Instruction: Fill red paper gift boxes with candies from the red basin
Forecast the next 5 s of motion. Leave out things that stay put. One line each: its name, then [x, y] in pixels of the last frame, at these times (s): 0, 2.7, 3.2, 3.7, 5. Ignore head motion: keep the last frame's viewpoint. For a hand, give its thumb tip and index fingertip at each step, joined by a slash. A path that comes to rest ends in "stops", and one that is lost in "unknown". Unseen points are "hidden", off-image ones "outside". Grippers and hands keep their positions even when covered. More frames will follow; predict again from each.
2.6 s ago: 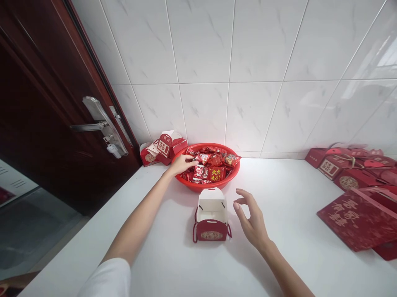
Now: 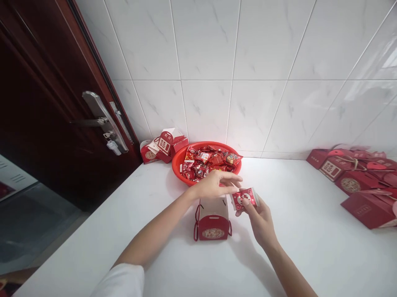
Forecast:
red and white candy packet: [244, 199] hidden hidden [247, 211] [247, 201]

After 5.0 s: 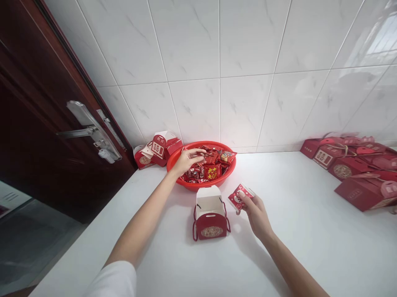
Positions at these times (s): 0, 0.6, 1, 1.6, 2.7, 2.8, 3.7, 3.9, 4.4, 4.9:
red and white candy packet: [241, 197] [249, 188] [249, 189] [248, 194] stops
dark red candy packet with white label: hidden [242, 185] [241, 185] [242, 193] [239, 196] stops
left hand: [205, 158]/[207, 154] [238, 184]/[240, 181] [240, 191]/[242, 174] [243, 198]/[248, 179] [230, 175]/[232, 169] [212, 163]/[213, 160] [199, 177]/[202, 167] [200, 173]/[203, 166] [199, 159]/[197, 152] [201, 162]/[199, 157]
right hand: [239, 191]/[237, 200] [243, 194]/[241, 185] [241, 193]/[238, 187] [241, 193]/[239, 183] [238, 196]/[237, 192] stops

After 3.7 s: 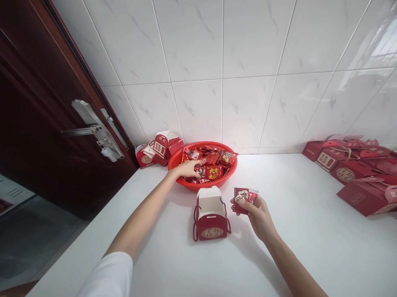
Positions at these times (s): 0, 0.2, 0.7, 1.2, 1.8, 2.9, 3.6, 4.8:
small dark candy packet: hidden hidden hidden [195, 159] [226, 179] [236, 193] [235, 193] [210, 193]
left hand: [200, 178]/[204, 167] [201, 173]/[204, 166] [200, 160]/[199, 152] [203, 163]/[201, 157] [223, 185]/[228, 164] [191, 163]/[191, 159] [204, 155]/[199, 154] [214, 185]/[219, 182]

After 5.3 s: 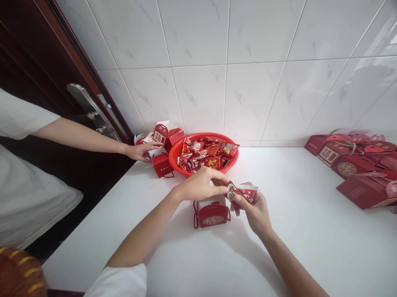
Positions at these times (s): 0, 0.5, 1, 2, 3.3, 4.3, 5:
red gift box with cord handles: [212, 212] [212, 212] [212, 210] [228, 204] [230, 205] [228, 206] [254, 184]
red and white candy packet: [247, 195] [245, 191] [209, 191] hidden hidden hidden hidden
dark red candy packet with white label: [233, 192] [212, 198] hidden hidden hidden hidden hidden
left hand: [228, 189]/[231, 188] [209, 182]/[212, 182] [199, 193]/[204, 196] [223, 187]/[224, 185] [228, 207]/[227, 200] [227, 196]/[222, 187] [248, 177]/[240, 175]
right hand: [234, 193]/[235, 195] [242, 188]/[238, 187] [209, 195]/[205, 184] [237, 192]/[234, 187] [233, 197]/[235, 177] [241, 187]/[240, 186] [245, 189]/[240, 184]

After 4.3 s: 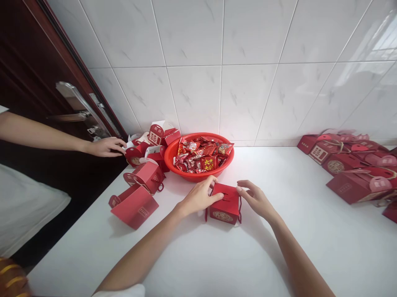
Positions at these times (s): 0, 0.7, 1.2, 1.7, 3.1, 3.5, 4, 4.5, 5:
red gift box with cord handles: [224, 204] [247, 182] [287, 168] [325, 167] stops
plain red paper gift box: [134, 207] [134, 207] [134, 207] [134, 207] [217, 196] [214, 199] [212, 207] [218, 200] [219, 200]
left hand: [223, 195]/[218, 186] [244, 176]/[236, 175] [228, 198]/[227, 196] [199, 198]/[199, 199] [222, 194]/[211, 210] [210, 203]/[210, 213] [206, 220]/[214, 198] [220, 183]/[221, 173] [201, 157]/[199, 155]
right hand: [237, 186]/[235, 185] [240, 188]/[236, 183] [285, 169]/[280, 164] [320, 161]/[317, 157] [230, 189]/[226, 182] [230, 199]/[218, 199] [225, 206]/[216, 190] [234, 188]/[229, 180] [246, 177]/[239, 181]

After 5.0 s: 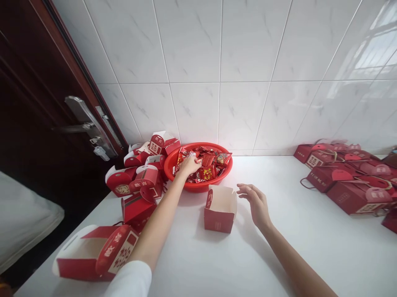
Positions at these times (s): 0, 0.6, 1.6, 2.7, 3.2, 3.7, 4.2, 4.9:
bunch of red wrapped candies: hidden [208, 159] [214, 154] [221, 155] [220, 155] [218, 155] [218, 155] [220, 162]
left hand: [201, 166]/[199, 164] [210, 152]/[209, 150] [206, 152]/[208, 145] [189, 169]/[189, 165] [192, 159]/[192, 153] [198, 153]/[196, 148] [198, 149]/[201, 148] [223, 167]/[223, 161]
right hand: [245, 186]/[239, 190] [213, 157]/[217, 156] [219, 154]/[219, 157] [226, 150]/[228, 157] [225, 150]/[227, 156] [223, 150]/[223, 155] [221, 150]/[221, 155] [226, 152]/[226, 155]

